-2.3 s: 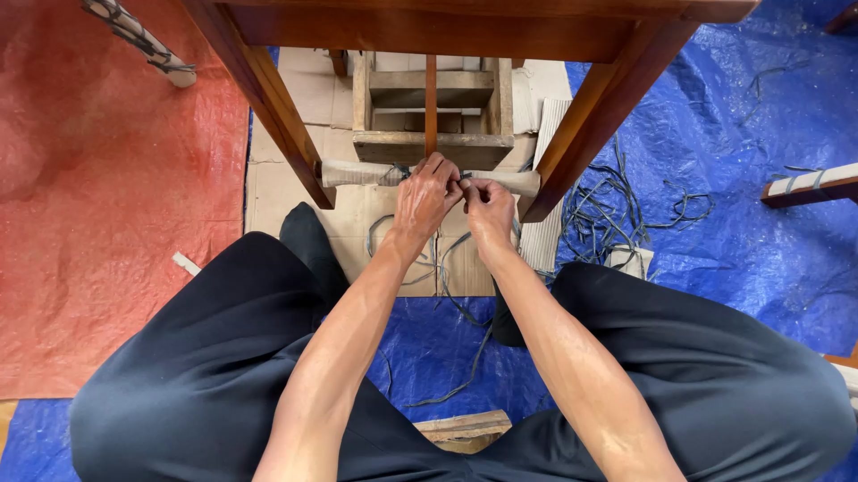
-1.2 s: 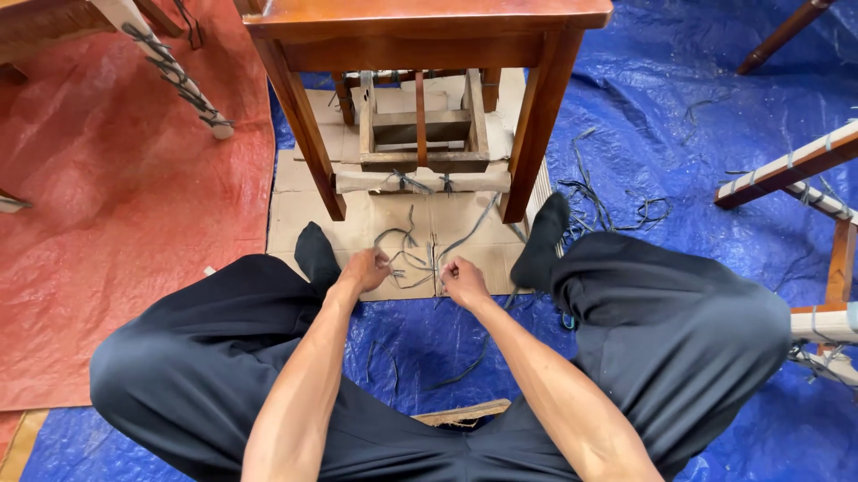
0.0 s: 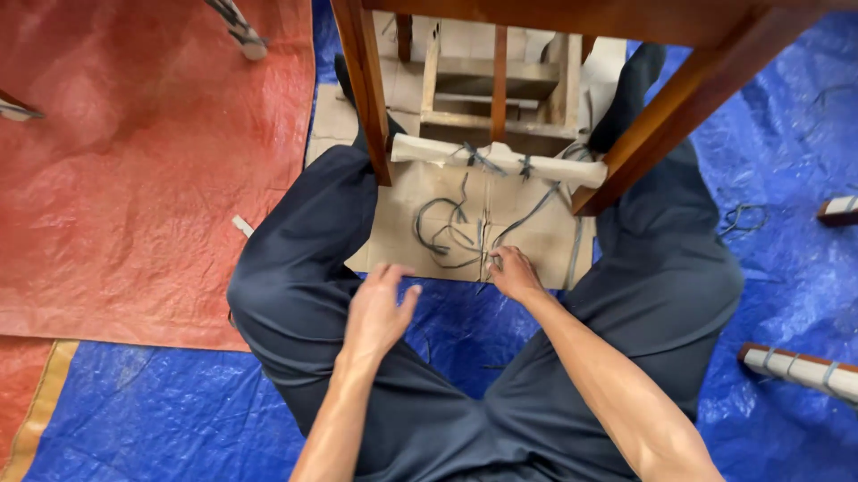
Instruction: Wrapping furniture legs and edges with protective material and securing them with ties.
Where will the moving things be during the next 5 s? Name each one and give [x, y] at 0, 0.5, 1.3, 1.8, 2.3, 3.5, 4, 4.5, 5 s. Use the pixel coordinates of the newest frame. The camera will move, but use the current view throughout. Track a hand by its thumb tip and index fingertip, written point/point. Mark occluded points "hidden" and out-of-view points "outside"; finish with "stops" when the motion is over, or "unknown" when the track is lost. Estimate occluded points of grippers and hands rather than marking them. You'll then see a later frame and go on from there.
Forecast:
grey frayed tie strip: [420, 218] [436, 200] [473, 246] [471, 233] [518, 220] [554, 161] [563, 157] [578, 145] [581, 141]
left hand: [417, 288]/[411, 274] [442, 258]/[437, 245] [466, 248]/[479, 254] [454, 205]/[470, 217] [513, 235]/[519, 241] [557, 152]/[547, 155] [561, 151]/[557, 148] [554, 164]/[558, 158] [557, 158]/[555, 151]
right hand: [488, 268]/[491, 257] [431, 230]/[441, 220] [473, 271]/[473, 268] [496, 270]/[489, 278] [517, 256]/[511, 240] [535, 182]/[529, 185] [545, 191]/[529, 200] [576, 158]/[575, 164] [596, 137]/[576, 142]

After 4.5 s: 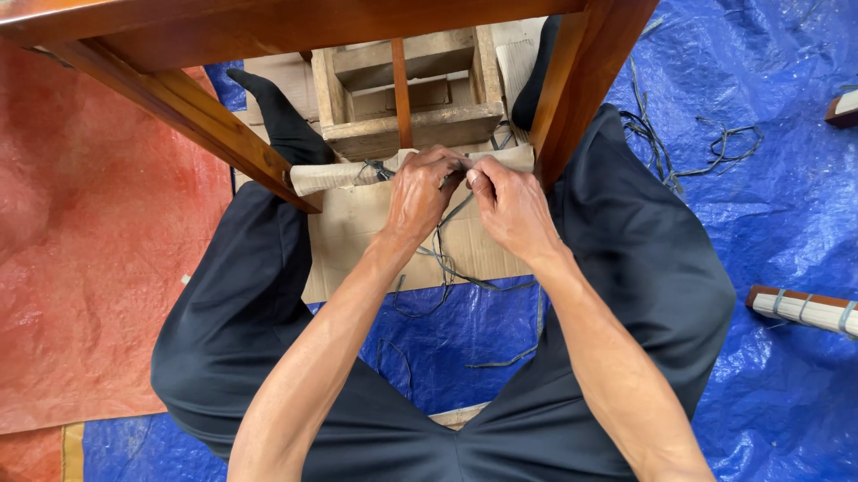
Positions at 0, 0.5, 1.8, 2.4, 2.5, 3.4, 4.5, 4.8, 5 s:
left hand: [463, 177]/[465, 170] [464, 169]/[460, 162] [450, 165]/[446, 160] [471, 183]/[466, 174] [463, 179]/[464, 171] [452, 186]/[460, 192] [450, 187]/[446, 188] [452, 159]/[444, 156] [457, 147]/[450, 146]
right hand: [475, 173]/[479, 177] [498, 137]/[478, 148] [464, 171]/[468, 173] [472, 163]/[470, 173] [470, 169]/[469, 172] [487, 150]/[491, 140] [465, 151]/[469, 152] [469, 156]/[469, 152] [471, 171]/[476, 161]

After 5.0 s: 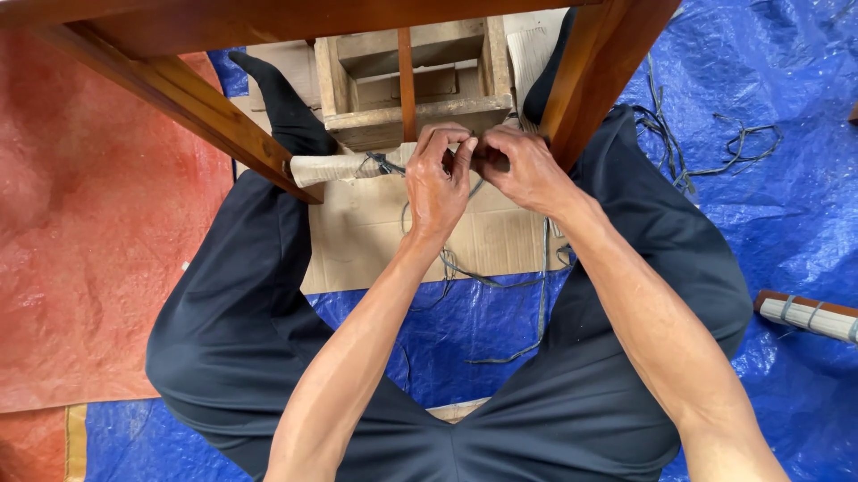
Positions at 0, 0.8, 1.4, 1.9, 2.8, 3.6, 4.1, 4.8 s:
thin grey tie strand: [404, 279] [404, 279] [404, 279] [404, 279] [404, 279] [404, 280] [404, 281] [379, 278]
left hand: [471, 139]/[463, 138] [459, 156]/[465, 133] [474, 157]/[468, 130] [473, 143]/[484, 128] [461, 146]/[462, 135] [407, 296]/[402, 280] [416, 288]/[408, 280] [366, 268]/[368, 256]
right hand: [484, 164]/[490, 153] [479, 150]/[490, 156] [483, 161]/[496, 151] [489, 157]/[489, 144] [486, 185]/[489, 176] [429, 310]/[425, 304] [458, 266]/[455, 263] [415, 300]/[415, 310]

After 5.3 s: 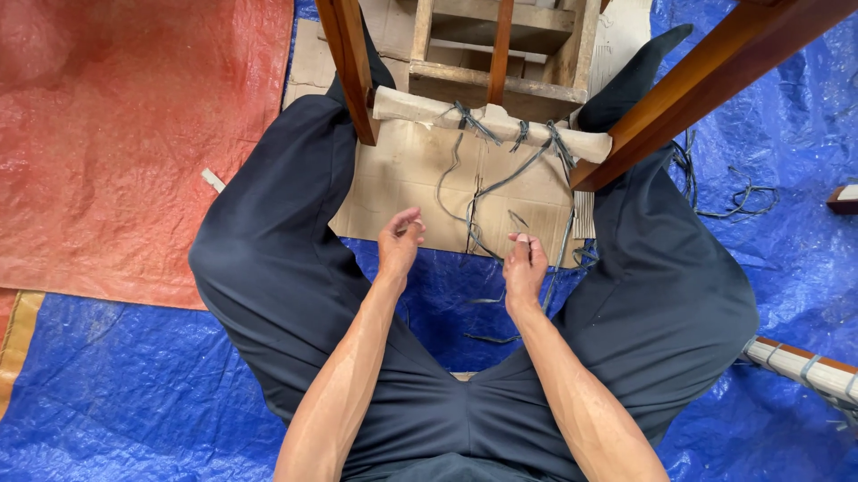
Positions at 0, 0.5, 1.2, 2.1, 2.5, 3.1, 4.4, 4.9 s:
thin grey tie strand: [520, 228] [521, 220] [495, 223] [476, 235] [560, 200] [582, 163] [599, 156] [612, 139]
wavy grey tie strand: [444, 178] [444, 178] [441, 197] [514, 199] stops
left hand: [419, 221]/[421, 210] [450, 228]/[447, 198] [442, 219]/[439, 199] [476, 239]/[472, 236] [473, 224]/[471, 222] [594, 154]/[602, 135] [622, 142]/[623, 136] [584, 163]/[592, 159]
right hand: [519, 235]/[508, 239] [527, 231]/[516, 235] [502, 227]/[496, 230] [484, 235]/[481, 233] [564, 198]/[556, 200] [583, 162]/[578, 162] [593, 161]/[577, 166] [650, 126]/[641, 132]

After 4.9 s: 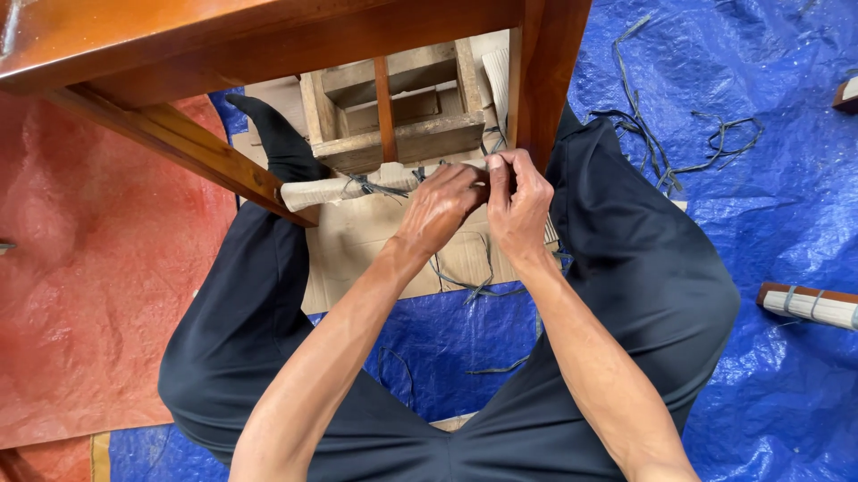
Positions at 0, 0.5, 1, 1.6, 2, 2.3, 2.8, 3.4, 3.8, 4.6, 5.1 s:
thin grey tie strand: [487, 171] [489, 161] [487, 168] [487, 170] [508, 178] [508, 180] [501, 185] [505, 180] [492, 167] [487, 166] [495, 170]
left hand: [474, 202]/[480, 195] [474, 175]/[479, 164] [488, 146]/[475, 155] [496, 127]/[487, 138] [497, 178]/[502, 167] [494, 188]/[505, 177] [496, 189]/[500, 181] [500, 179]/[498, 172] [488, 172]/[485, 162] [469, 137]/[467, 138] [487, 157]/[487, 153]
right hand: [498, 155]/[497, 162] [505, 169]/[500, 163] [477, 192]/[485, 157] [482, 199]/[477, 206] [534, 185]/[524, 194] [517, 184]/[514, 191] [506, 187]/[501, 173] [493, 184]/[492, 168] [500, 181]/[497, 169] [495, 186]/[504, 190] [500, 180]/[505, 184]

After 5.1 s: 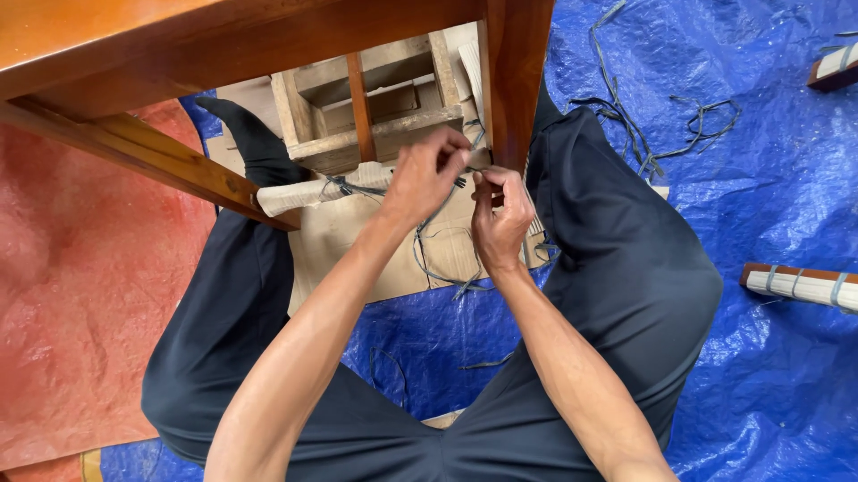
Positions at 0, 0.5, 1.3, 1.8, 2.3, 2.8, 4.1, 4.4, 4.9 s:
left hand: [465, 152]/[465, 147] [472, 170]/[468, 163] [467, 174]/[458, 172] [470, 171]/[471, 157] [460, 173]/[467, 164] [464, 168]/[463, 163] [466, 173]/[460, 165] stops
right hand: [479, 175]/[484, 179] [472, 177]/[477, 167] [474, 174]/[477, 163] [472, 172]/[472, 166] [481, 164]/[480, 167] [481, 170]/[484, 163] [474, 169]/[471, 169] stops

